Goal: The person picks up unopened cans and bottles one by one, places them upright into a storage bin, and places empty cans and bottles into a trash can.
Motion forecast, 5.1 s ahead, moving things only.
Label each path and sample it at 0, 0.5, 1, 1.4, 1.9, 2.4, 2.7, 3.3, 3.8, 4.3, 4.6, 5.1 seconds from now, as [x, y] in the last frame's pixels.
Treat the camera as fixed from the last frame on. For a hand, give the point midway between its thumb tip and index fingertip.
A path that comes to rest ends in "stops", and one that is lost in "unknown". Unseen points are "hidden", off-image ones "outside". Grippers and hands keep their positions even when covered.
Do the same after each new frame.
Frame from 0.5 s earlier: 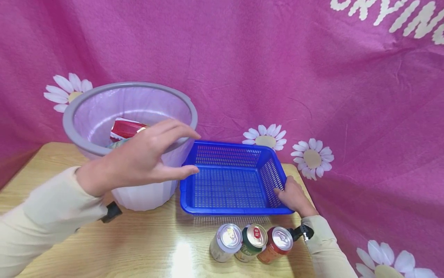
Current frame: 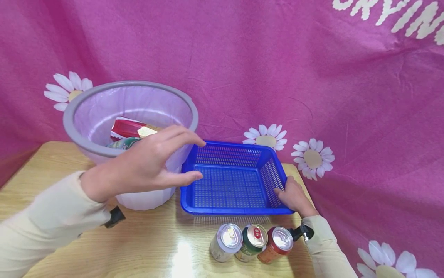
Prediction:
left hand: [206, 159] [213, 169] [219, 180] [221, 189] [224, 196] [223, 202] [227, 208] [234, 215] [242, 220] [246, 227] [247, 228] [247, 233]

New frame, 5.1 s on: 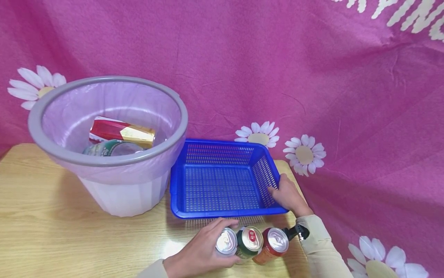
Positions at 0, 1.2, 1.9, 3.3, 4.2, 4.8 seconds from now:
left hand: [242, 237] [237, 240] [236, 241] [233, 240] [231, 233] [233, 235]

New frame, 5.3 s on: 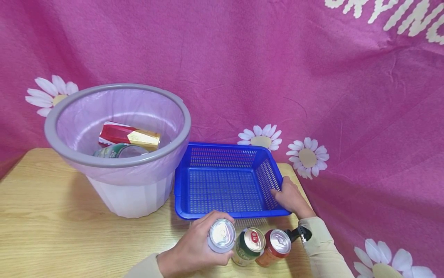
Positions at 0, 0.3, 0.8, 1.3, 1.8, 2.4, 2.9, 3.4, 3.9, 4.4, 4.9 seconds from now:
silver-white drink can: [221, 238] [221, 237] [221, 234] [220, 230] [221, 227] [215, 216] [214, 208] [211, 201] [209, 195] [207, 191] [205, 188]
left hand: [236, 234] [235, 233] [236, 230] [236, 227] [236, 225] [232, 213] [230, 206] [226, 199] [225, 192] [222, 188] [220, 186]

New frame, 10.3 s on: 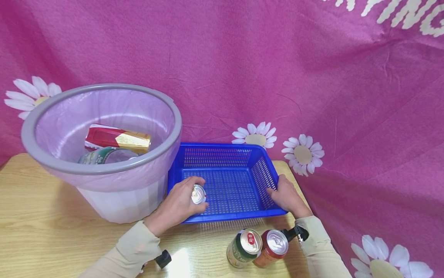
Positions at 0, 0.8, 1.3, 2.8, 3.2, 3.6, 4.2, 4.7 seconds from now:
left hand: [210, 191] [208, 184] [210, 184] [228, 198] [233, 203] [240, 210] [250, 217] [258, 226]

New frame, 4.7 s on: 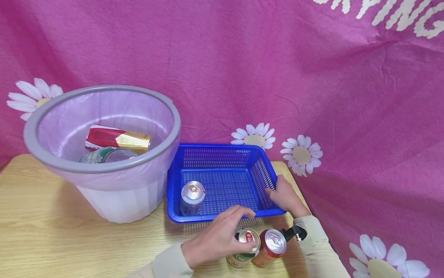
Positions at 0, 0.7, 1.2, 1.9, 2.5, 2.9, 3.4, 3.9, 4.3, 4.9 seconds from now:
left hand: [256, 226] [261, 234] [263, 239] [262, 239] [262, 239] [261, 239] stops

